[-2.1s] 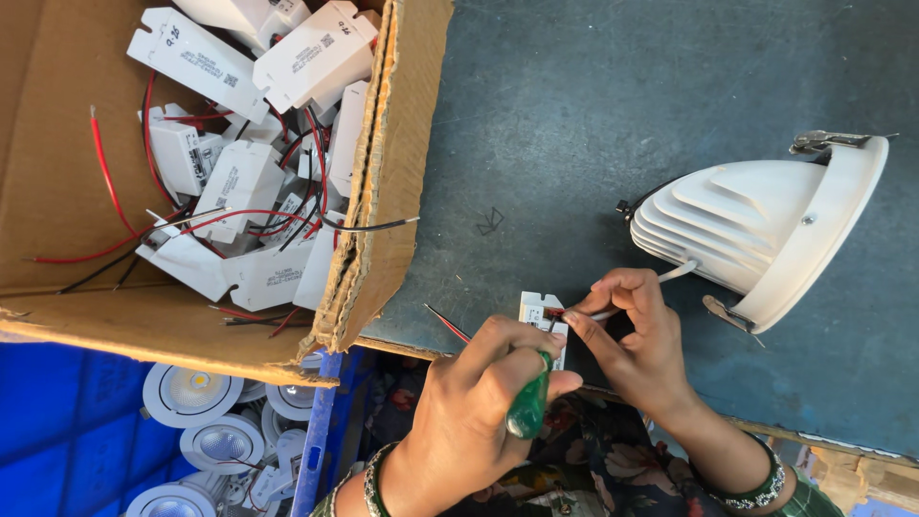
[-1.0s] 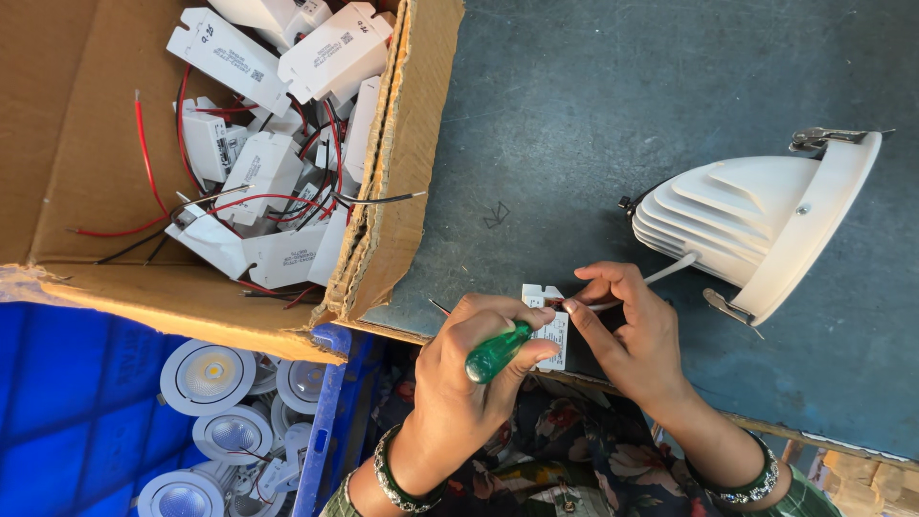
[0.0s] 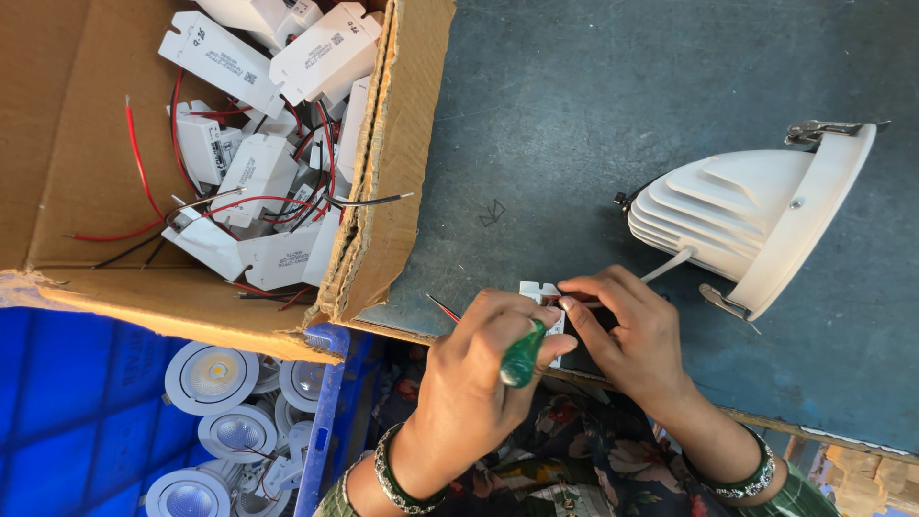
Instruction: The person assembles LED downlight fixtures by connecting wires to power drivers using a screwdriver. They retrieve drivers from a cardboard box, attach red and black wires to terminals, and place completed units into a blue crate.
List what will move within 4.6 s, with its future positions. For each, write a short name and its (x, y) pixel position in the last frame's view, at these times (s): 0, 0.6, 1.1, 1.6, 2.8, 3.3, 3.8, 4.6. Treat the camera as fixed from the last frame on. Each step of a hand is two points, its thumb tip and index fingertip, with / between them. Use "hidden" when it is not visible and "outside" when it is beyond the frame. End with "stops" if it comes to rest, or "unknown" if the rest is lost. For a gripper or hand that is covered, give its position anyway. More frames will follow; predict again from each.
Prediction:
white finned downlight with cable: (754, 215) (749, 219) (742, 212) (746, 210) (743, 198) (745, 195) (750, 204) (754, 215)
right hand: (569, 300)/(569, 283) (571, 306)/(576, 292) (571, 312)/(574, 298) (572, 312)/(576, 299) (584, 317)/(574, 296) (583, 306)/(581, 298) (595, 303)/(607, 312) (579, 296)/(584, 291)

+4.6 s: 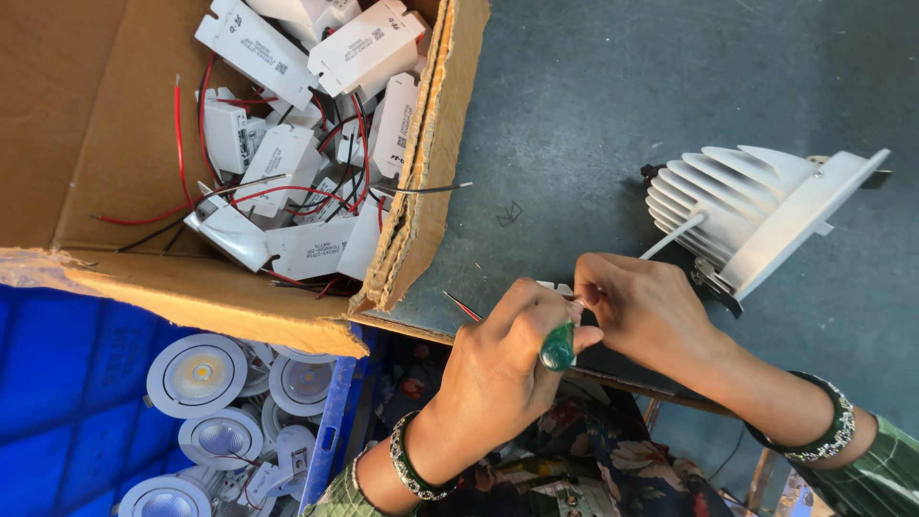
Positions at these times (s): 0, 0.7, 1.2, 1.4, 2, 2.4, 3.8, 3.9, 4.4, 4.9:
green-handled screwdriver: (559, 343) (605, 288) (504, 174) (504, 174) (504, 174) (504, 174) (504, 174) (504, 174) (505, 210) (514, 248)
white LED driver with red and black wires: (560, 309) (528, 408) (528, 408) (539, 397) (507, 392) (542, 350) (552, 337) (559, 344) (586, 344) (605, 325)
white finned downlight with cable: (758, 218) (732, 208) (732, 208) (732, 208) (732, 208) (755, 188) (744, 175) (746, 171) (736, 177) (733, 183)
left hand: (594, 335)/(559, 306) (571, 271)/(596, 250) (550, 277)/(564, 211) (580, 334)/(564, 230) (553, 327)/(535, 266) (546, 322)/(530, 264) (524, 295)/(512, 238) (492, 248)/(506, 205) (521, 231)/(527, 195) (536, 256)/(523, 236)
right hand: (590, 296)/(595, 290) (631, 346)/(643, 338) (650, 290)/(650, 287) (625, 271)/(619, 251) (580, 264)/(583, 252) (577, 263)/(576, 252) (573, 271)/(574, 259) (573, 271)/(573, 258) (577, 272)/(579, 263) (579, 280)/(586, 272)

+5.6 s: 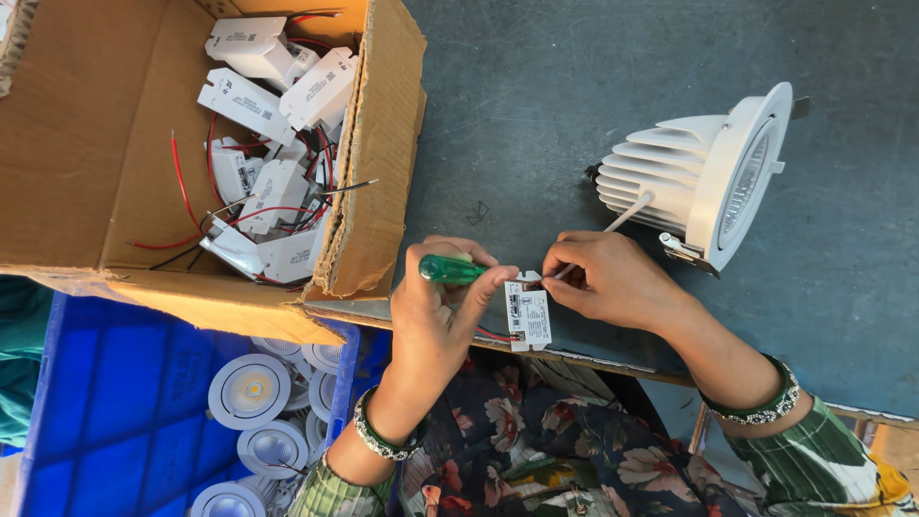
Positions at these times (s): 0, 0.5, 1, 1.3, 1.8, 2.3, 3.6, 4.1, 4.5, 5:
green-handled screwdriver: (465, 273) (470, 273) (471, 274) (475, 276) (482, 270) (517, 256) (468, 154) stops
white LED driver with red and black wires: (527, 312) (527, 313) (528, 313) (530, 315) (522, 315) (554, 304) (531, 303) stops
white finned downlight with cable: (695, 175) (695, 175) (695, 175) (695, 175) (695, 175) (695, 175) (704, 154) (700, 157) stops
left hand: (505, 271)/(465, 260) (514, 273)/(471, 258) (517, 277)/(474, 257) (516, 277)/(475, 260) (521, 278)/(485, 258) (532, 288)/(509, 270) (543, 280)/(536, 258) (547, 272)/(540, 256) (524, 270)/(519, 255) (536, 274)/(531, 262)
right hand: (547, 285)/(552, 279) (546, 286)/(552, 279) (548, 285)/(554, 279) (548, 287)/(555, 281) (544, 291)/(549, 282) (568, 266)/(583, 238) (563, 257)/(560, 254) (560, 259)/(562, 259) stops

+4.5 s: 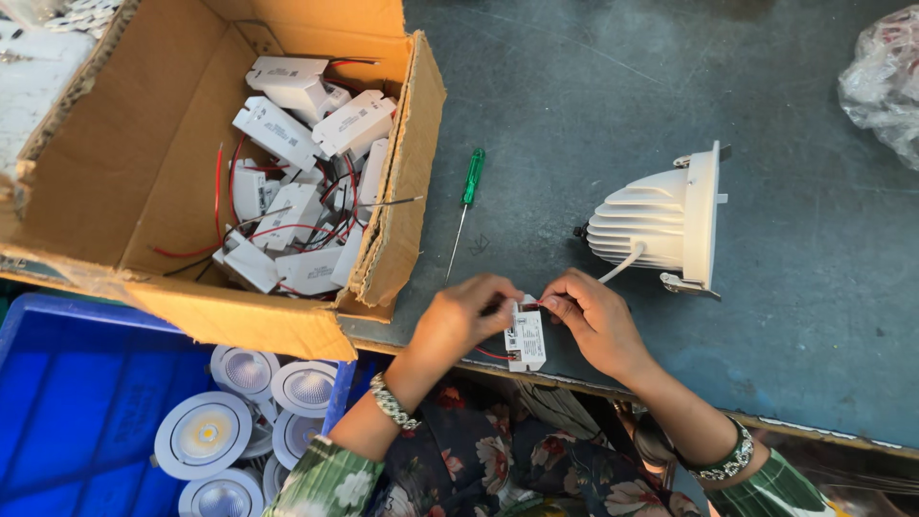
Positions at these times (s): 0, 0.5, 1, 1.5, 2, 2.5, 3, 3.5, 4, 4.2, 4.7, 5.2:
white LED driver with red and black wires: (524, 335) (528, 335) (525, 338) (525, 338) (522, 331) (519, 338) (521, 331) (521, 329) (537, 323) stops
left hand: (515, 304)/(511, 290) (527, 306)/(524, 294) (526, 305)/(516, 300) (525, 300)/(511, 296) (520, 301)/(516, 288) (521, 300)/(508, 297) (509, 290)/(495, 280) (517, 304)/(505, 287) (529, 301)/(523, 287) stops
right hand: (546, 299)/(546, 299) (545, 301)/(548, 300) (543, 302)/(544, 300) (540, 300)/(541, 297) (542, 298)/(543, 295) (539, 303)/(540, 299) (542, 297)/(544, 295) (546, 298)/(545, 294) (559, 283)/(565, 283) (565, 280)/(570, 282) (561, 280)/(565, 281) (574, 268)/(566, 263)

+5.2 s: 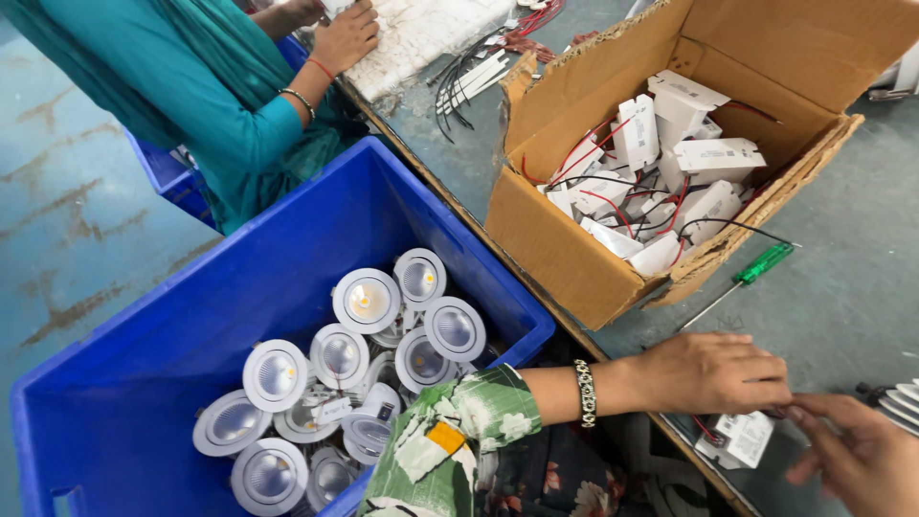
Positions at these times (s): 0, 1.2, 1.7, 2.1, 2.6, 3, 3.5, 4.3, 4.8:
white LED driver with red and black wires: (740, 437) (753, 418) (757, 423) (751, 430) (747, 431) (756, 424) (752, 439) (737, 426) (755, 426)
left hand: (773, 404)/(780, 389) (760, 387)/(775, 365) (764, 390)/(777, 380) (768, 398)/(765, 381) (755, 396)/(749, 379) (761, 384)/(774, 373) (765, 401)/(769, 386) (757, 393)/(741, 383) (756, 386)/(765, 367)
right hand: (801, 419)/(791, 408) (781, 402)/(786, 395) (784, 407)/(780, 391) (770, 407)/(782, 406) (774, 406)/(785, 402) (780, 402)/(784, 390) (774, 417)/(783, 413) (761, 402)/(773, 396) (782, 408)/(782, 392)

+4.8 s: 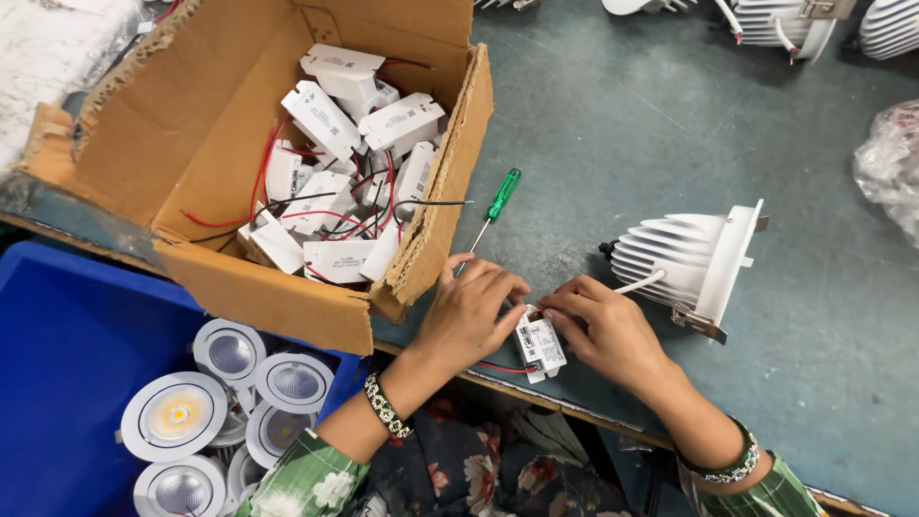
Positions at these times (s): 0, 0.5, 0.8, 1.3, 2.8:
left hand: (525, 311)/(523, 292) (533, 314)/(530, 296) (532, 312)/(537, 309) (538, 322)/(528, 314) (532, 304)/(520, 301)
right hand: (550, 316)/(545, 302) (550, 310)/(547, 313) (555, 309)/(550, 313) (549, 325)/(556, 320) (542, 317)/(547, 308)

